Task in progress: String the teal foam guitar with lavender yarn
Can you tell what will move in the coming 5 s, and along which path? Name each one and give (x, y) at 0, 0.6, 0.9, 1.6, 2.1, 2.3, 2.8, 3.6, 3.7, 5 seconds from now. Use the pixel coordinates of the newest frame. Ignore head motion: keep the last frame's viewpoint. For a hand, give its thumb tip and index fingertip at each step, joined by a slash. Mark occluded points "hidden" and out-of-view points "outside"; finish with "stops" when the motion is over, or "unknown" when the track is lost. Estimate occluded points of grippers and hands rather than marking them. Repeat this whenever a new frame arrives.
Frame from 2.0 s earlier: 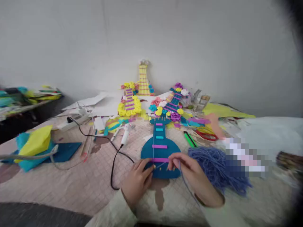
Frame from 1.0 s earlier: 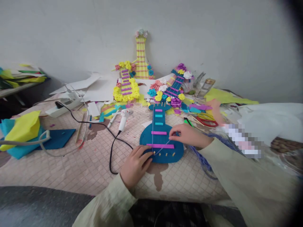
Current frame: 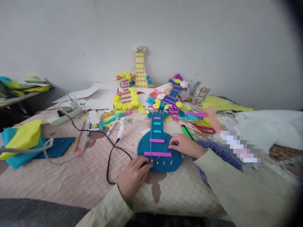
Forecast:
left hand: (149, 169)/(155, 167) (150, 169)/(156, 166) (149, 169)/(156, 167) (149, 169)/(155, 168) (149, 170)/(155, 169) (149, 170)/(154, 168) (148, 170)/(155, 168) (148, 169)/(155, 168) (148, 170)/(155, 168) (158, 125)/(159, 127)
right hand: (168, 146)/(171, 148) (174, 148)/(177, 150) (174, 147)/(177, 148) (168, 139)/(171, 140) (160, 130)/(162, 130) (159, 130)/(161, 130) (162, 125)/(159, 123) (168, 115)/(173, 118) (166, 117)/(170, 117) (158, 118)/(161, 121)

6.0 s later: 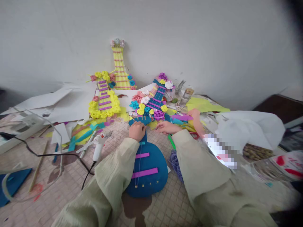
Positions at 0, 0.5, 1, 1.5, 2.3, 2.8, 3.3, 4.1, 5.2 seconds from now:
lavender yarn bundle: (176, 163) (176, 163) (196, 154) (204, 155) (255, 155) (239, 178) (226, 198) (173, 187) (173, 187)
left hand: (145, 127)/(144, 130) (145, 128)/(145, 131) (146, 129)/(145, 131) (146, 129)/(146, 131) (146, 130)/(146, 131) (146, 129)/(146, 131) (146, 130)/(146, 131) (145, 130)/(145, 131) (134, 133)/(133, 131)
right hand: (155, 132)/(156, 131) (194, 140)/(194, 144) (220, 129)/(217, 127) (225, 119)/(223, 117) outside/(288, 80) unknown

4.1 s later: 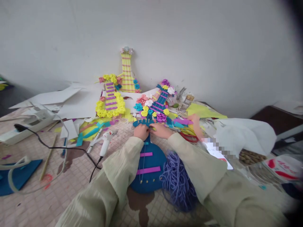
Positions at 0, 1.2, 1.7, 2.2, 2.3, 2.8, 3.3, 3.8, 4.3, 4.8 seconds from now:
teal foam guitar: (146, 158) (145, 157) (146, 156) (143, 154) (142, 153) (137, 168) (138, 176) (138, 177) (137, 175) (138, 178)
left hand: (149, 130)/(148, 131) (139, 133)/(137, 131) (139, 131)/(139, 130) unknown
right hand: (150, 131)/(149, 128) (147, 125)/(145, 126) (147, 122)/(145, 123) (151, 118)/(150, 118) (153, 118)/(151, 118) (153, 120)/(152, 121) (157, 119)/(158, 121) (158, 120)/(160, 121) (158, 122)/(159, 122) (160, 130)/(160, 130)

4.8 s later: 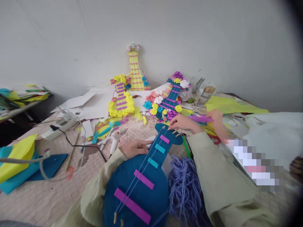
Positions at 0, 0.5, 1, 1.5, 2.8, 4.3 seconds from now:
teal foam guitar: (143, 181) (148, 181) (150, 194) (148, 201) (153, 168) (152, 204)
left hand: (150, 154)/(156, 143) (152, 155)/(156, 147) (148, 162)/(151, 148) (156, 133)/(152, 126) (154, 142)/(154, 138) (153, 142)/(151, 137)
right hand: (169, 129)/(169, 129) (167, 134)/(167, 132) (161, 131)/(162, 131) (157, 130)/(157, 130) (156, 139)/(156, 140) (156, 141)/(158, 144)

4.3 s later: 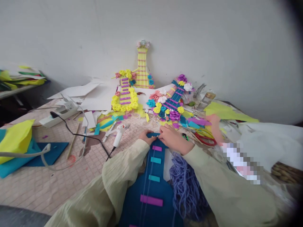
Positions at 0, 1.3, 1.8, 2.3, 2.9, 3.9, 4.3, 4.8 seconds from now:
teal foam guitar: (152, 195) (154, 185) (154, 183) (155, 181) (155, 180) (175, 156) (188, 141) (175, 116)
left hand: (156, 138)/(153, 134) (149, 130)/(147, 128) stops
right hand: (160, 137)/(161, 141) (167, 188)/(162, 183) outside/(163, 217) outside outside outside (199, 194)/(203, 213) (174, 143)/(177, 154)

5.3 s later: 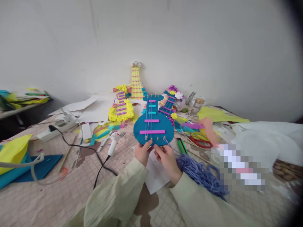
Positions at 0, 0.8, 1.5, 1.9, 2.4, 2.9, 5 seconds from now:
teal foam guitar: (152, 122) (154, 122) (150, 122) (147, 120) (142, 117) (136, 115) (132, 116)
lavender yarn bundle: (201, 173) (201, 173) (201, 173) (201, 173) (201, 173) (243, 150) hidden
left hand: (153, 140)/(149, 140) (154, 143)/(149, 139) (151, 141)/(146, 137) (149, 138)/(144, 135) (145, 135)/(140, 132) (141, 134)/(135, 130) (137, 132)/(131, 130)
right hand: (154, 144)/(158, 154) (156, 148)/(159, 156) (169, 143)/(169, 145) (206, 132)/(207, 130) (180, 163)/(179, 163) (255, 122)/(253, 119) unknown

